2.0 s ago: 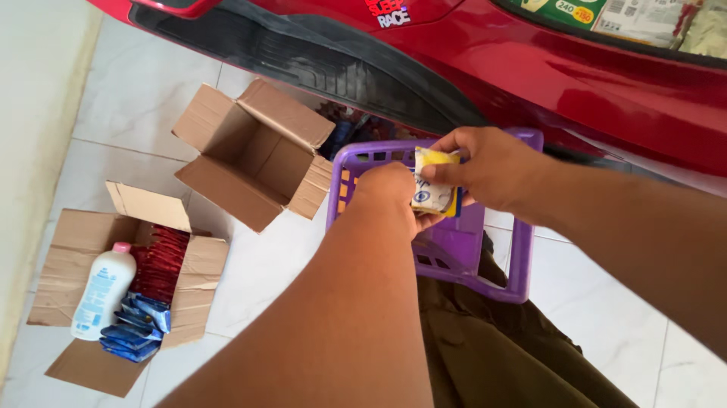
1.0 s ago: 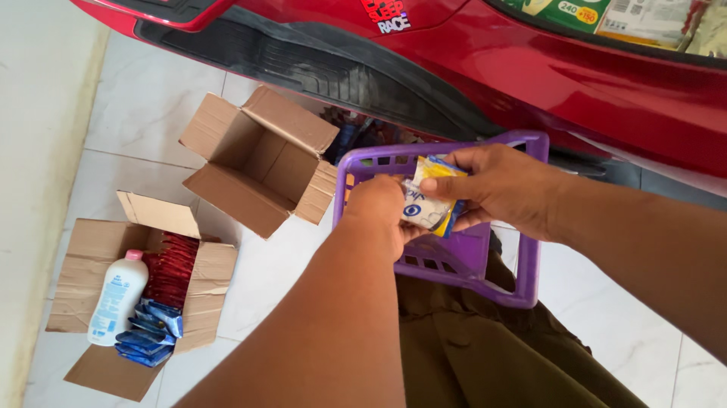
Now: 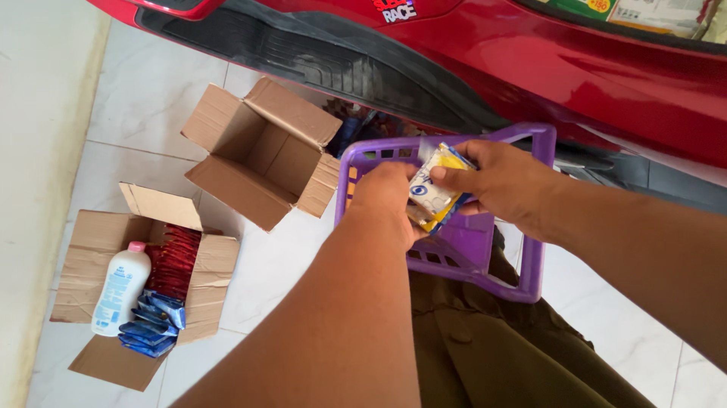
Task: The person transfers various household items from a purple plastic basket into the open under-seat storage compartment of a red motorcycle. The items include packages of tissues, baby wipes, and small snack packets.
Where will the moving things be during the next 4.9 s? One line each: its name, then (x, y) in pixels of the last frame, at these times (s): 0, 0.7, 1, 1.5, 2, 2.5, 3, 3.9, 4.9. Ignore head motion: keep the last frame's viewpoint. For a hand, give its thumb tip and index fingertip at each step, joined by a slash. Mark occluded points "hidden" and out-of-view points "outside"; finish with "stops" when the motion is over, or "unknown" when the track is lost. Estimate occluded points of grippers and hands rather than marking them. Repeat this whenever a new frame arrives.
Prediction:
yellow and white sachet bundle: (436, 189) (430, 182) (438, 175) (469, 132) outside outside outside hidden hidden
left hand: (408, 164)/(422, 165) (402, 161)/(419, 172) (408, 152)/(420, 155) (438, 96)/(440, 113) outside outside outside outside (348, 113)/(355, 145)
right hand: (429, 170)/(434, 166) (421, 159)/(427, 155) (426, 154)/(434, 149) (457, 115)/(464, 95) outside outside outside outside (394, 143)/(407, 113)

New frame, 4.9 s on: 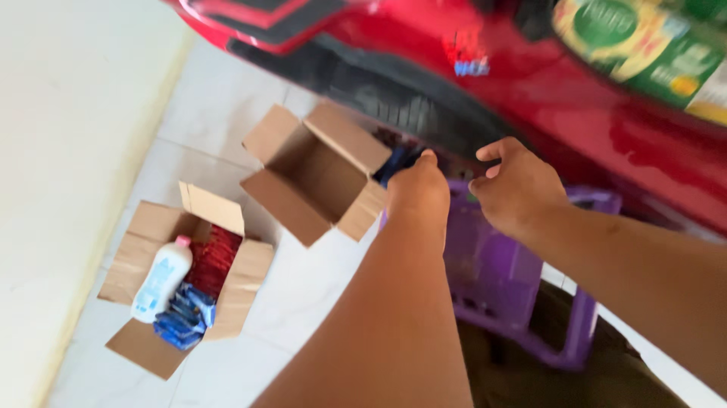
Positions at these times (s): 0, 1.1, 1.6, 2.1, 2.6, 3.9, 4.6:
blue and white Head & Shoulders sachet bundle: hidden (431, 208) (441, 203) (480, 220) (472, 222) (467, 213) (462, 211)
left hand: (427, 152)/(426, 180) (428, 214)/(429, 215) (442, 212)/(439, 214) (456, 196)/(454, 206) (431, 194)/(445, 209) (418, 182)/(430, 192) (416, 189)/(425, 193)
right hand: (475, 188)/(489, 158) (425, 208)/(439, 202) (437, 214)/(453, 198) (464, 222)/(476, 211) (474, 263)/(469, 202) (451, 218)/(457, 210) (436, 207)/(447, 194)

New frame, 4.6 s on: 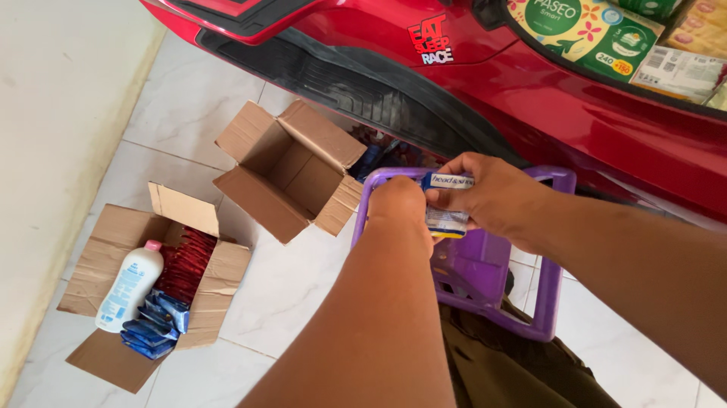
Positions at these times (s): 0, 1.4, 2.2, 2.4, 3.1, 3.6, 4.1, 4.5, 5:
blue and white Head & Shoulders sachet bundle: (446, 205) (463, 199) (456, 200) (458, 201) (533, 164) outside outside outside outside
left hand: (402, 181)/(411, 187) (429, 167)/(440, 171) (412, 169)/(419, 176) (419, 169)/(430, 170) (474, 107)/(475, 146) outside/(667, 32) outside outside outside
right hand: (423, 195)/(434, 184) (442, 184)/(452, 175) (433, 194)/(441, 181) (432, 197)/(443, 180) (483, 134)/(493, 127) outside outside outside outside

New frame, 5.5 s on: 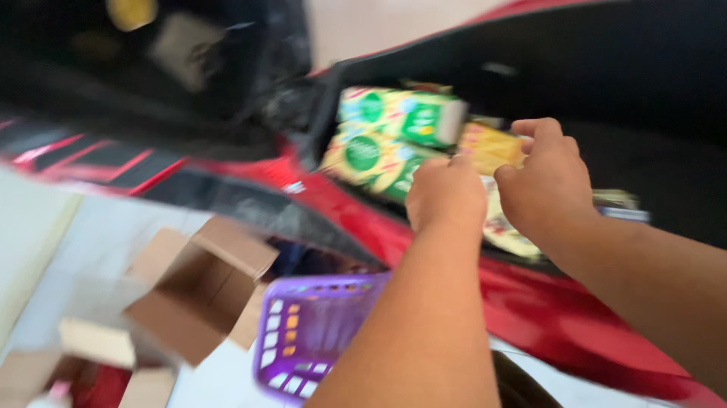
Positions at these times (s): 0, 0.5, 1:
left hand: (454, 154)/(456, 168) (321, 293)/(331, 289) (358, 316)/(359, 312)
right hand: (509, 173)/(525, 131) (341, 284)/(338, 246) (382, 329)/(363, 299)

